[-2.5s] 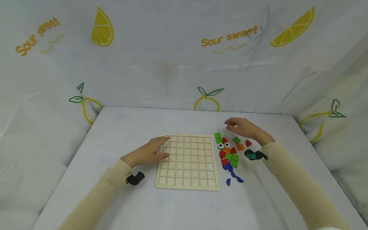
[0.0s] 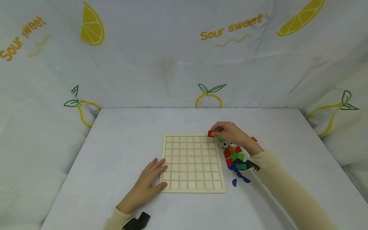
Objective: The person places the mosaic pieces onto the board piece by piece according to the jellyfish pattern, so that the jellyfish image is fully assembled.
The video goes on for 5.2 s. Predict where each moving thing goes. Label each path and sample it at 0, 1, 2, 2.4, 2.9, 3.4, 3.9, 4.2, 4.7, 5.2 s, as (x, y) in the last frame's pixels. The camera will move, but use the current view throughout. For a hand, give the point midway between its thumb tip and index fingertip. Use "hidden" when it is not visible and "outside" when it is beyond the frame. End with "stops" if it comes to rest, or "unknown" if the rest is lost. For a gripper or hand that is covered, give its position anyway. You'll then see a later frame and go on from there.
red quarter-circle mosaic piece: (210, 134) (206, 139) (203, 145) stops
right hand: (216, 134) (211, 139) (209, 144) (209, 145) (223, 130) (231, 137) (237, 142) (242, 140) (244, 137) (245, 140)

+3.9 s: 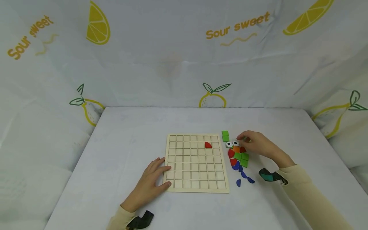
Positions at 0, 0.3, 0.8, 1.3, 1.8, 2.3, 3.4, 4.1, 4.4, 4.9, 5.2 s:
green square mosaic piece: (246, 139) (246, 139) (245, 137) (246, 138) (235, 133) (222, 131) (202, 141) (201, 145) stops
right hand: (242, 142) (247, 141) (249, 138) (250, 140) (241, 133) (228, 130) (207, 139) (205, 142) stops

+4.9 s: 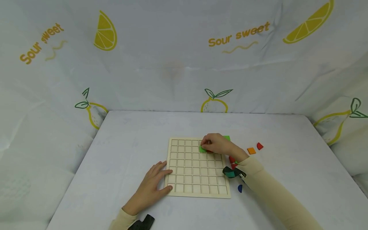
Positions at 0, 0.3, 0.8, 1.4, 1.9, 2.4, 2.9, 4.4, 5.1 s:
green square mosaic piece: (227, 137) (227, 137) (227, 137) (227, 137) (227, 137) (227, 136) (227, 134) (211, 132) (202, 136)
right hand: (206, 147) (206, 148) (213, 142) (226, 139) (229, 138) (229, 138) (229, 136) (213, 134) (204, 138)

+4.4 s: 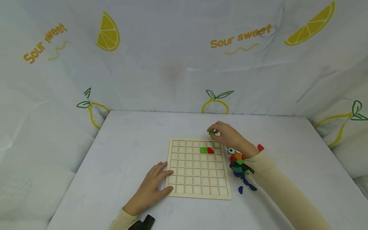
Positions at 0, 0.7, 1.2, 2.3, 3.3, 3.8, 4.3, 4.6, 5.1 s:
green square mosaic piece: (212, 133) (203, 137) (200, 142) (196, 148) stops
right hand: (214, 135) (205, 139) (201, 143) (198, 149) (198, 151) (197, 151) (204, 146) (213, 145) (226, 143)

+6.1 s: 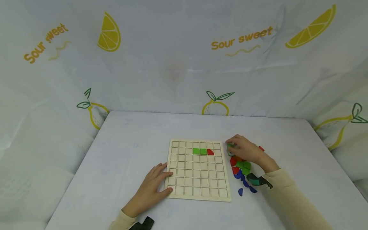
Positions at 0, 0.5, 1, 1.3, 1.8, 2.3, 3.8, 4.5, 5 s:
green square mosaic piece: (230, 146) (230, 146) (230, 146) (231, 145) (232, 142) (229, 142) (208, 139) (195, 143) (190, 148)
right hand: (231, 147) (231, 148) (231, 147) (231, 147) (231, 144) (230, 144) (212, 140) (198, 144) (193, 149)

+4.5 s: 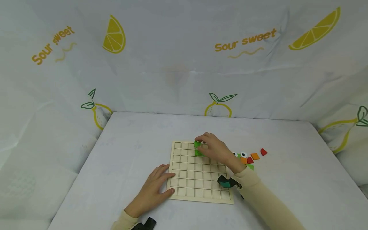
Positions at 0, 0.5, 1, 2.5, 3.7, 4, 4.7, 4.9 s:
green square mosaic piece: (197, 144) (193, 149) (191, 151) stops
right hand: (200, 146) (195, 150) (195, 152) (193, 153) (198, 152) (207, 152) (237, 148) (241, 149)

